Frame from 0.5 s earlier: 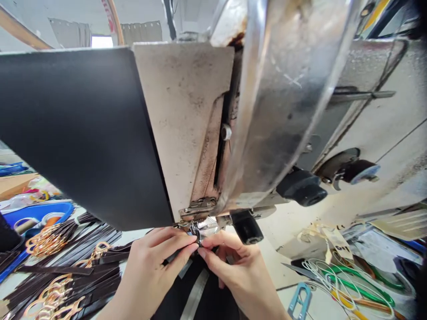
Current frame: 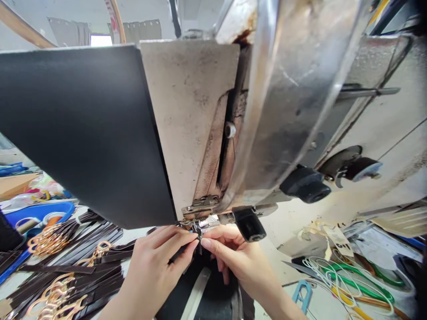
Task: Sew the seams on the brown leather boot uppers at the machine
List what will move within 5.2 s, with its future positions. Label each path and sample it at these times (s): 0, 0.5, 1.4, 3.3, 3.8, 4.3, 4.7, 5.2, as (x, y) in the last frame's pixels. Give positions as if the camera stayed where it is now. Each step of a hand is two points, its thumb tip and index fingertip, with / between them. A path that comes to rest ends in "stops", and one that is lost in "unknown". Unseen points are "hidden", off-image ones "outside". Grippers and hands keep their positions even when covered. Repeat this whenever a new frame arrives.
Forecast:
dark brown leather boot upper: (200, 286) (198, 285) (205, 271) (180, 273) (177, 291) (206, 289) (211, 284) (205, 288)
left hand: (193, 240)/(198, 242) (188, 243)/(198, 242) (178, 251)/(193, 240) unknown
right hand: (201, 240)/(203, 250) (214, 242)/(197, 236) (242, 222)/(245, 220) (199, 273)/(197, 271) (214, 290)/(212, 293) (220, 255)/(217, 264) (215, 241)/(207, 247) (211, 258)/(212, 244)

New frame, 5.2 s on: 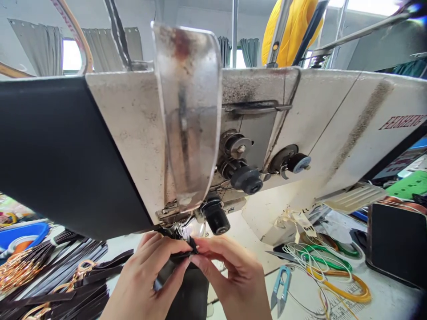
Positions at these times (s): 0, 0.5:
right hand: (193, 257)/(192, 242) (192, 256)/(194, 253)

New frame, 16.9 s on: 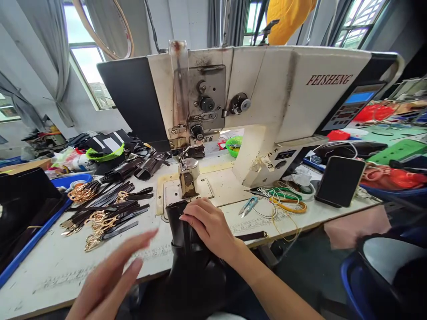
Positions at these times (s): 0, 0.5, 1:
dark brown leather boot upper: (190, 262) (205, 257) (196, 278)
left hand: (151, 245)/(156, 220) (200, 225)/(197, 219) (189, 263)/(189, 234)
right hand: (183, 217)/(183, 222) (195, 218)/(196, 216) (200, 260)/(189, 225)

